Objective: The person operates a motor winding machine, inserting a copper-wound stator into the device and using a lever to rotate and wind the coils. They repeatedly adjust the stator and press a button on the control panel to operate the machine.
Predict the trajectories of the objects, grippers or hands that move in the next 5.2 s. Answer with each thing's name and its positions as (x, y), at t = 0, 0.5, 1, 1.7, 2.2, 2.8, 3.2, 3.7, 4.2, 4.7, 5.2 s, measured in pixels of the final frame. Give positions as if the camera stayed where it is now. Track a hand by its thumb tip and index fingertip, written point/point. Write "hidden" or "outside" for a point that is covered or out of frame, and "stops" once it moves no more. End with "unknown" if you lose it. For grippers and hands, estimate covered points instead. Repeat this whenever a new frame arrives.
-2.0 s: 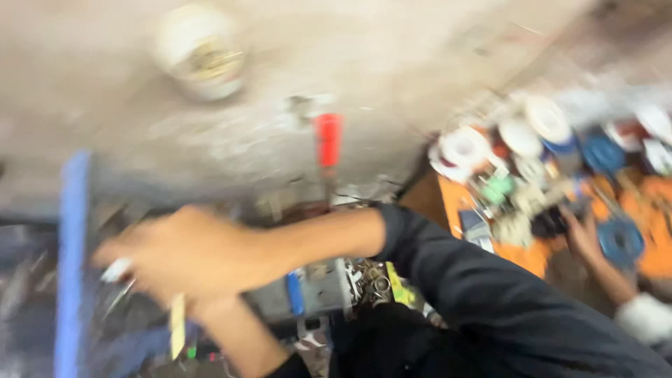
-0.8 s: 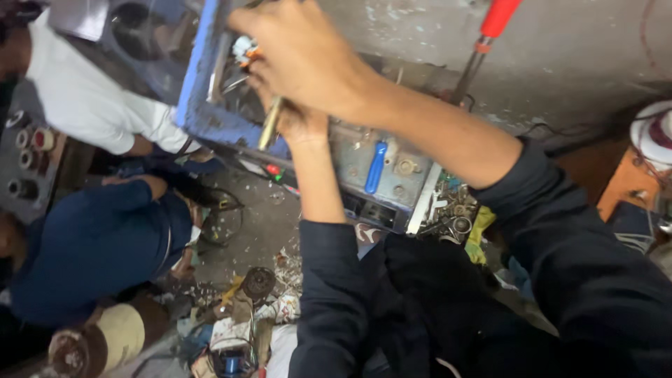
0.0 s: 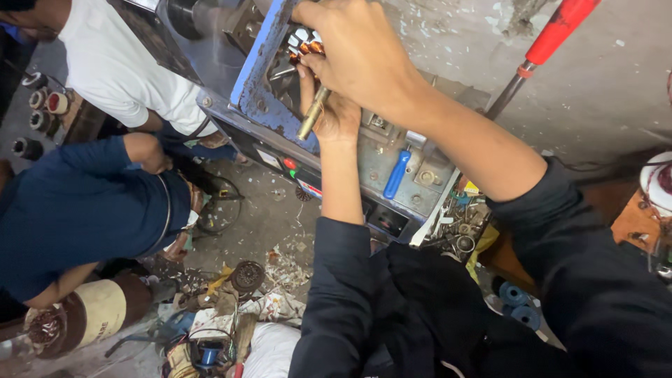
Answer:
copper-wound stator: (312, 48) (349, 50) (377, 39) (383, 36) (384, 35) (381, 34) (382, 33) (352, 49) (357, 45) (351, 54) (350, 55)
perforated L-shaped metal winding arm: hidden hidden hidden hidden hidden hidden hidden (211, 89) outside (207, 75) (191, 82)
left hand: (297, 71)/(311, 54) (326, 63)/(339, 42) (356, 92)/(372, 50) (372, 96)/(378, 61) (369, 77)/(378, 55) (361, 63)/(377, 39) (376, 65)/(392, 46) (281, 153)/(289, 140) (275, 30)/(300, 12) (222, 77)/(224, 70) (259, 120)/(247, 115)
right hand: (309, 61)/(300, 20) (316, 57)/(309, 18) (322, 52)/(307, 11) (322, 48)/(307, 8) (316, 50)/(302, 10) (319, 49)/(308, 7) (328, 48)/(317, 6) (335, 49)/(329, 5) (338, 47)/(336, 3) (332, 54)/(329, 10) (327, 53)/(333, 9)

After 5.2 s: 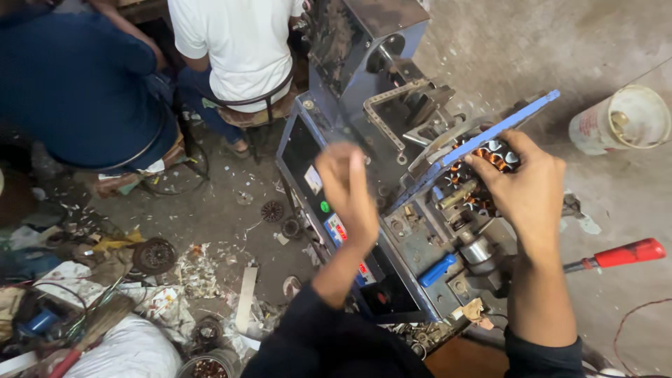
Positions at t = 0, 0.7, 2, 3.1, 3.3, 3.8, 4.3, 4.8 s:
copper-wound stator: (484, 170) (486, 170) (496, 208) (498, 209) (496, 211) (499, 216) (500, 220) (504, 225)
left hand: (374, 159)/(360, 147) (477, 200)/(455, 167) (476, 242)/(481, 213) (486, 248)/(490, 206) (497, 246)/(500, 206) (500, 247)/(501, 212) (503, 250)/(505, 221) (507, 258)/(509, 234)
right hand: (469, 158)/(494, 135) (473, 159)/(495, 135) (491, 215)/(507, 203) (481, 197)/(516, 192) (485, 194)/(514, 192) (487, 198)/(510, 190) (480, 207)/(513, 199) (484, 211)/(508, 199)

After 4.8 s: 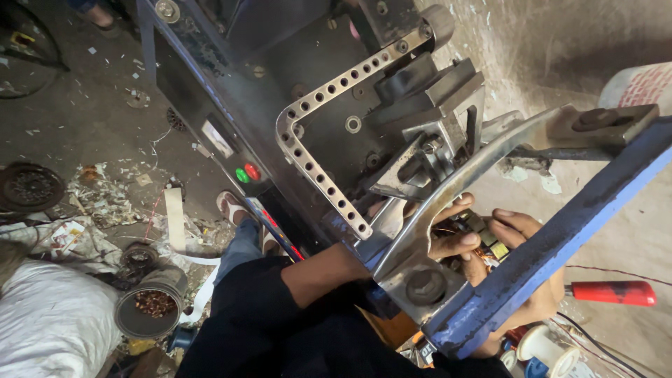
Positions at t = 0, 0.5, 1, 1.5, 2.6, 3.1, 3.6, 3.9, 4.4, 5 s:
copper-wound stator: (480, 240) (479, 240) (475, 233) (475, 223) (470, 228) (466, 237) (470, 230) (470, 226) (475, 220) (512, 218)
left hand: (470, 260)/(480, 237) (466, 249)/(476, 232) (447, 241)/(456, 199) (409, 198)/(450, 191) (422, 251)/(433, 230) (426, 254)/(436, 234) (437, 248)/(443, 229) (434, 242)/(443, 225) (445, 245)/(456, 226) (418, 178)/(444, 166)
right hand: (464, 242)/(498, 225) (462, 237)/(499, 224) (475, 246)/(495, 218) (492, 248)/(501, 218) (460, 248)/(535, 212) (459, 247)/(509, 210) (468, 242)/(527, 202) (469, 235)/(523, 206) (470, 230)/(481, 228) (512, 230)/(542, 208)

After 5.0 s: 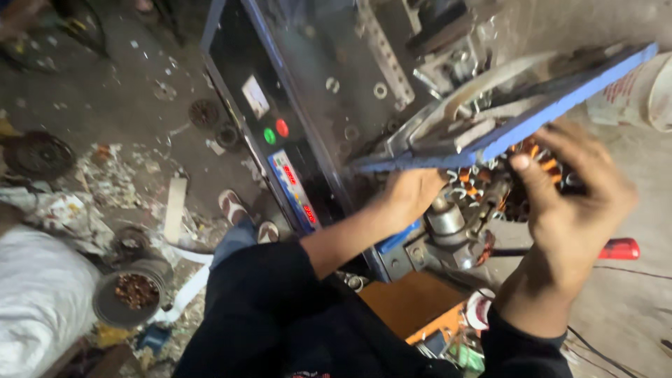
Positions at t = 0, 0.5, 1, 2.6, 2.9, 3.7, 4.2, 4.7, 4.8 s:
copper-wound stator: (514, 170) (504, 159) (510, 154) (605, 179) (608, 184) (645, 186) (612, 183) (612, 178) (602, 176)
left hand: (431, 149)/(455, 139) (444, 128)/(452, 125) (435, 122)/(438, 117) unknown
right hand: (517, 161)/(543, 135) (501, 134)/(527, 112) (499, 123)/(512, 95) (628, 158)/(626, 132) (629, 167)/(626, 141) (643, 167)/(642, 138) (644, 165)/(646, 132) (608, 155)/(610, 124) (600, 152)/(602, 121)

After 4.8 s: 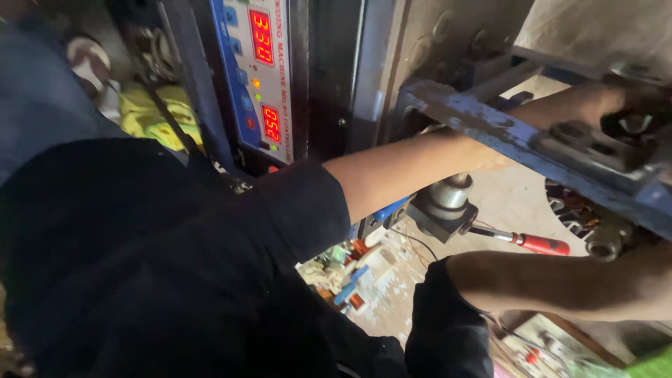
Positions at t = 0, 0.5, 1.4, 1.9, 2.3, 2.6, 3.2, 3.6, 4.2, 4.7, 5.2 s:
copper-wound stator: (596, 195) (559, 167) (565, 122) (593, 148) (588, 135) (581, 140) (583, 137) (587, 144) (585, 137) (580, 141) (587, 146)
left hand: (654, 153)/outside (498, 67)/(518, 55) (485, 67)/(513, 50) (518, 67)/(533, 48) (508, 54)/(524, 37) (502, 68)/(521, 43) (515, 53)/(524, 38) (512, 66)/(530, 38) (511, 55)/(521, 37) (513, 45)/(526, 35) (521, 54)/(531, 41)
right hand: (640, 190)/(671, 165) (658, 171)/outside (653, 162)/outside outside outside outside outside outside outside outside outside

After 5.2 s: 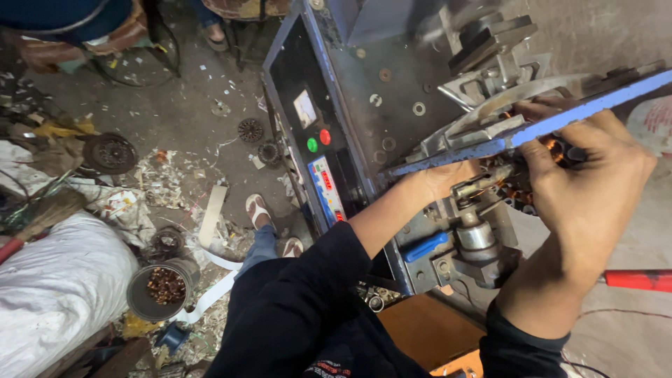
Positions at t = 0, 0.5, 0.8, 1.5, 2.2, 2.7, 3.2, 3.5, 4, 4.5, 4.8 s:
left hand: (477, 137)/(499, 128) (472, 144)/(499, 128) (477, 137)/(500, 126) (478, 137)/(498, 124) (473, 143)/(495, 126) (475, 140)/(501, 126) (471, 143)/(502, 128) (480, 141)/(504, 127) (475, 141)/(502, 124) (462, 150)/(498, 129) (472, 146)/(497, 127)

